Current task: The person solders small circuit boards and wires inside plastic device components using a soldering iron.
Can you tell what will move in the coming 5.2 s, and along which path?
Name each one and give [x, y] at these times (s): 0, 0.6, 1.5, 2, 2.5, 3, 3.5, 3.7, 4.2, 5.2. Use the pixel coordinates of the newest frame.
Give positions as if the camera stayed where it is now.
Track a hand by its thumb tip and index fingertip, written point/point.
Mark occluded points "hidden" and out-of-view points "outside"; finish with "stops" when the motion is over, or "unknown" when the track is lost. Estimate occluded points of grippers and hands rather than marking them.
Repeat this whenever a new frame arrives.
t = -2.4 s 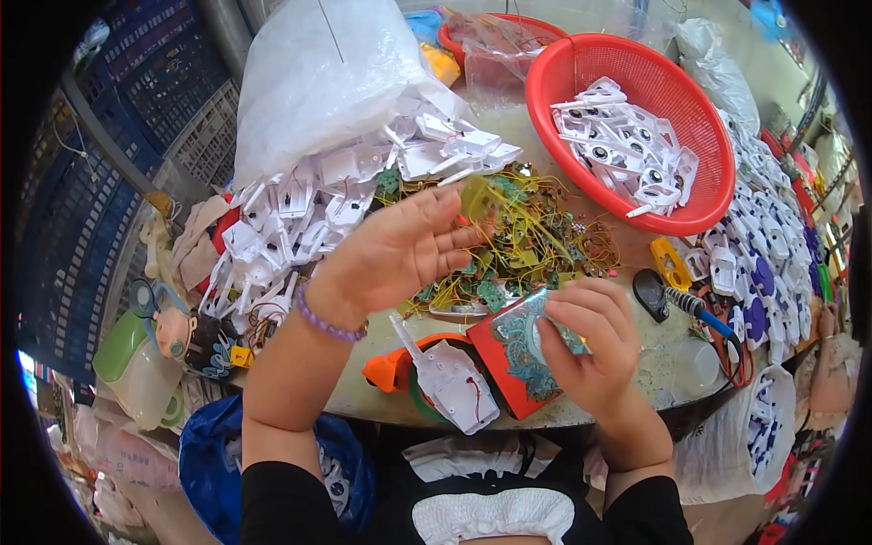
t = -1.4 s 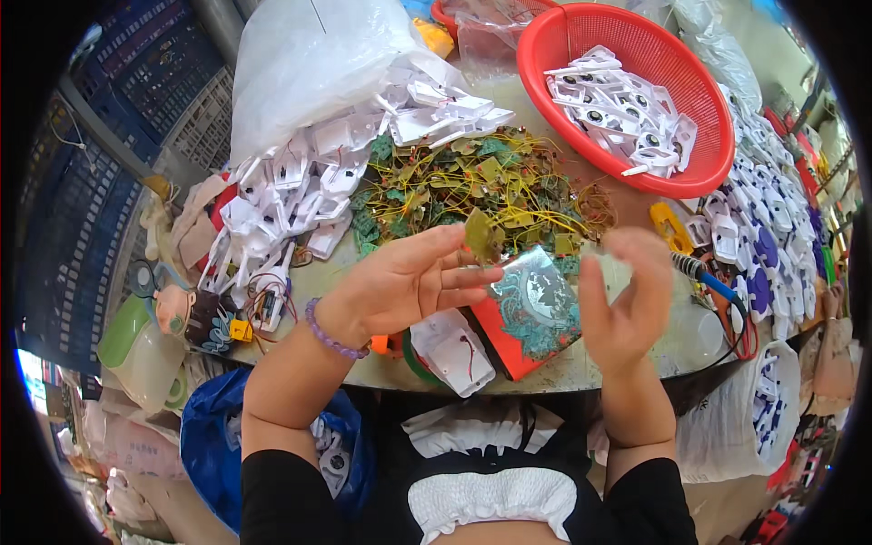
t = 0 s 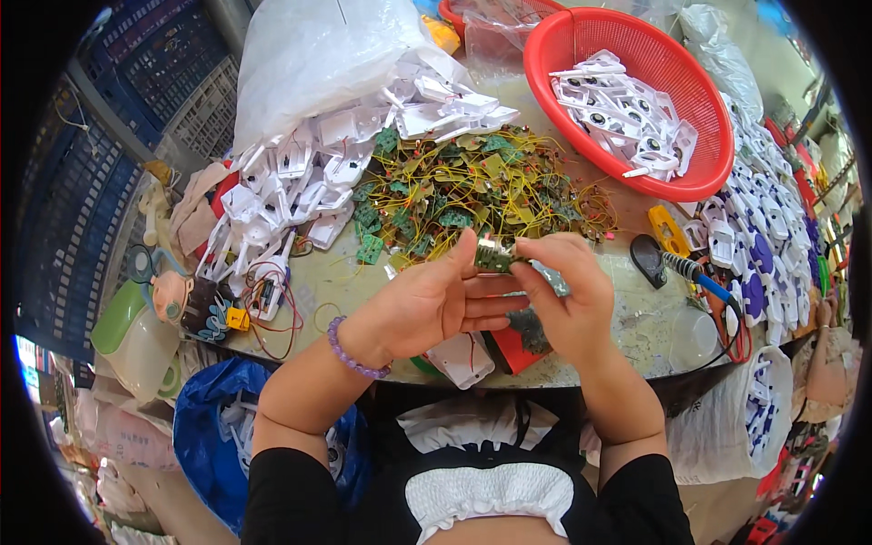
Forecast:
small green circuit board with yellow wires: [495, 256] [512, 284] [509, 293] [509, 293] [509, 293] [509, 293] [509, 293] [509, 293] [509, 293] [510, 302]
white plastic casing with red wires: [461, 358] [451, 332] [464, 342] [465, 344] [464, 344] [465, 344] [466, 327] [454, 322] [453, 321] [442, 306]
left hand: [460, 231]/[510, 261] [470, 385]/[427, 304] [481, 345]/[487, 334] [486, 340]/[491, 329] [490, 343]/[491, 326] [488, 338]/[490, 326] [489, 356]/[501, 340] [486, 353]/[495, 336] [488, 342]/[490, 328] [491, 345]/[497, 336]
right hand: [516, 272]/[522, 244] [539, 279]/[539, 263] [529, 336]/[530, 321] [511, 340]/[513, 328] [510, 338]/[509, 320] [512, 337]/[516, 325] [511, 325]/[510, 312] [506, 322]/[506, 310] [507, 344]/[510, 332] [516, 318]/[510, 262]

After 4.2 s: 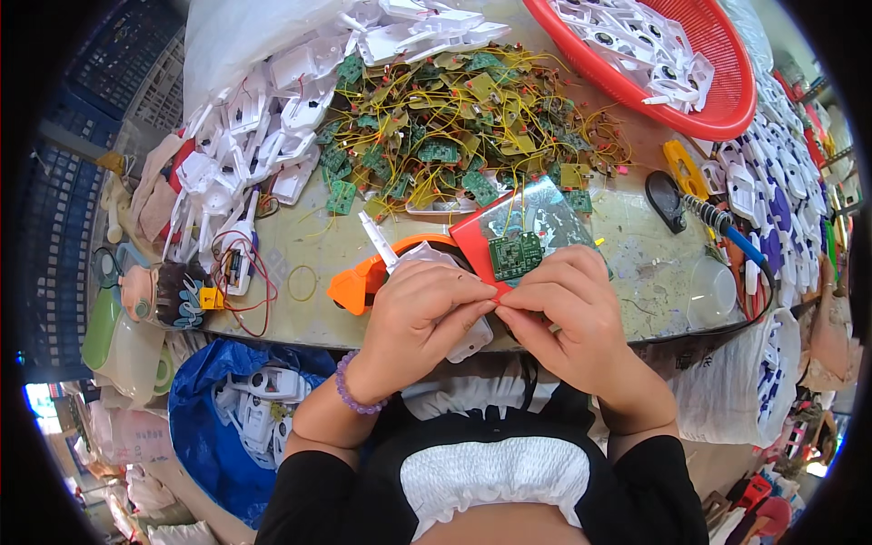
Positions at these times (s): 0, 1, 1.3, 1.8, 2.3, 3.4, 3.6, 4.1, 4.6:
small green circuit board with yellow wires: [516, 255] [502, 266] [505, 267] [495, 261] [495, 258] [482, 266] stops
white plastic casing with red wires: [439, 289] [420, 269] [419, 267] [437, 306] [441, 291] [436, 300] [416, 278] [402, 271] [402, 271]
left hand: [485, 307]/[487, 291] [490, 309]/[496, 299] [488, 305]/[494, 295] [480, 307]/[469, 279] [460, 311]/[471, 298] [478, 305]/[481, 292] stops
right hand: [509, 311]/[512, 297] [519, 276]/[510, 207] [518, 278]/[509, 211] [518, 301]/[531, 276] [511, 300]/[514, 287] [506, 274]/[495, 231] [507, 273]/[498, 228] [607, 280]/[614, 249] [711, 254]/[729, 255]

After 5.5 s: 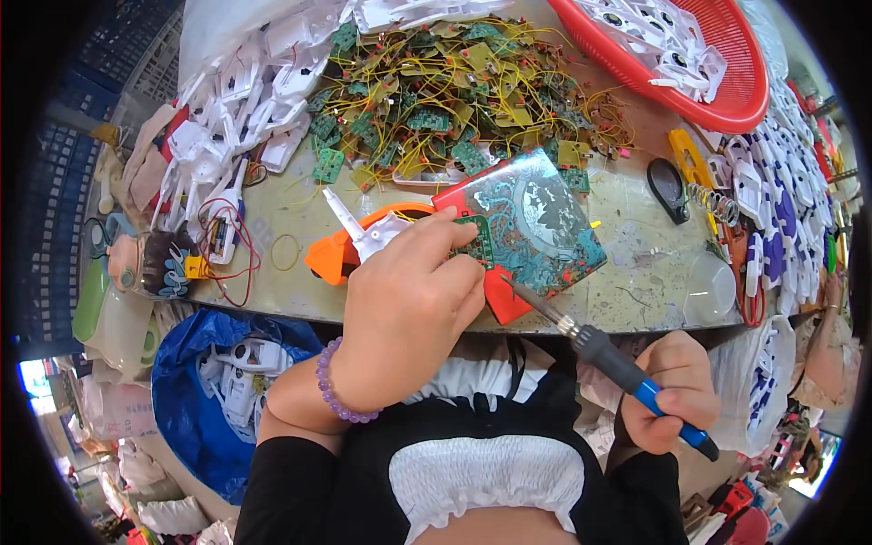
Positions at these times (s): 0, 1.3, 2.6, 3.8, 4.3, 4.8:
blue and black soldering iron: [609, 361] [584, 352] [652, 319] [601, 323] [606, 323] [595, 332]
right hand: [667, 440]/[667, 395] [621, 454]/[627, 409] [701, 387]/[695, 361] [676, 414]/[669, 363] [669, 411]/[666, 367] [650, 414]/[650, 374]

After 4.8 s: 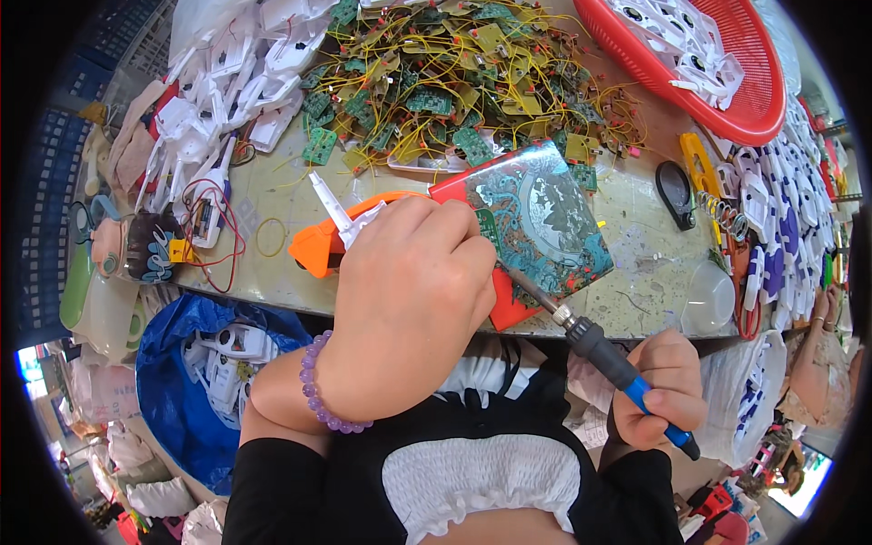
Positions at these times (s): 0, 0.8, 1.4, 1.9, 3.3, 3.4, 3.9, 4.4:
small green circuit board with yellow wires: [485, 230] [486, 229] [484, 231] [476, 235] [439, 250] [439, 250] [459, 241] [355, 255]
blue and black soldering iron: [604, 354] [599, 358] [624, 347] [770, 326] [741, 238] stops
left hand: [470, 273]/[465, 271] [470, 273]/[465, 271] [469, 273]/[464, 271] [478, 279]/[478, 270] [479, 401]/[480, 260] [492, 309]/[494, 188] [465, 270]/[482, 185] [362, 293]/[327, 197]
right hand: [647, 435]/[650, 393] [636, 449]/[642, 406] [660, 439]/[669, 396] [783, 395]/[778, 379] [726, 265]/[741, 262] [697, 283]/[719, 273] [606, 302]/[637, 274] [431, 264]/[415, 209]

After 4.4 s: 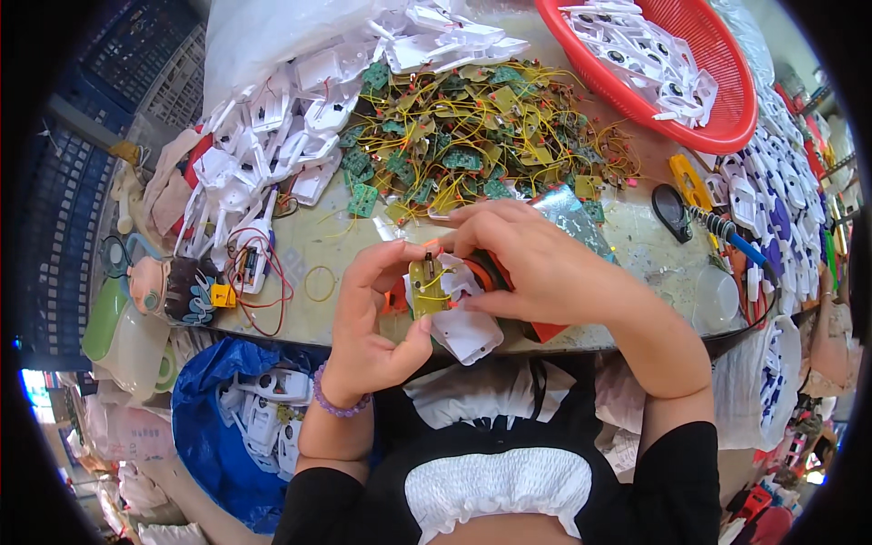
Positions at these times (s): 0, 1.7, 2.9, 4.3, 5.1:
white plastic casing with speaker: hidden hidden [562, 272] [552, 256] [550, 259]
left hand: [424, 323]/[398, 240] [479, 247]/[481, 236] [458, 260]/[458, 252] [513, 295]/[519, 285] [539, 294]/[541, 286]
right hand: [480, 294]/[468, 249] [515, 243]/[522, 223] [539, 153]/[534, 155] [583, 277]/[582, 253] [711, 268]/[731, 264]

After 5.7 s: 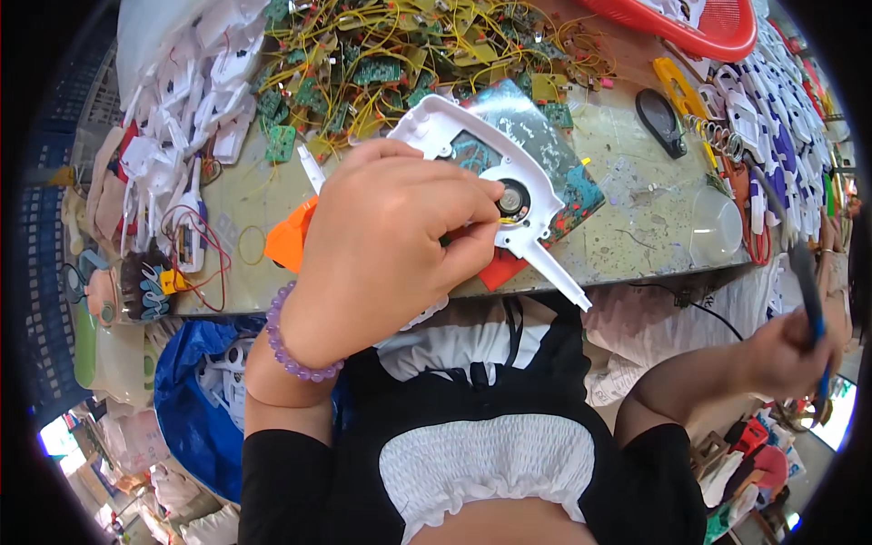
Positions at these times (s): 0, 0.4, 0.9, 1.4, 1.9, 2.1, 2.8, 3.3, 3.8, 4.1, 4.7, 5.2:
white plastic casing with speaker: [488, 178] [487, 179] [485, 176] [487, 176] [490, 178] [487, 181] [486, 179] [485, 174] [484, 173] [484, 172] [482, 177] [467, 163]
blue and black soldering iron: [804, 279] [637, 365] [610, 360] [608, 361] [660, 260] [649, 270] [700, 266] [681, 310] [669, 300] [668, 300] [714, 311] [727, 280]
left hand: [480, 223]/[478, 220] [483, 216]/[478, 216] [482, 219]/[477, 219] [484, 217]/[481, 216] [480, 228]/[485, 215] [456, 256]/[457, 236] [473, 239]/[474, 232] [476, 230]/[475, 232] unknown
right hand: [828, 339]/[820, 328] [692, 466]/[706, 412] [662, 445]/[685, 395] [641, 448]/[665, 411] [629, 336]/[663, 306] [608, 331]/[643, 306] [686, 366]/[713, 328] [719, 401]/[719, 347] [709, 385]/[710, 336] [712, 385]/[708, 332] [741, 360]/[731, 321] [760, 329]/[749, 311]

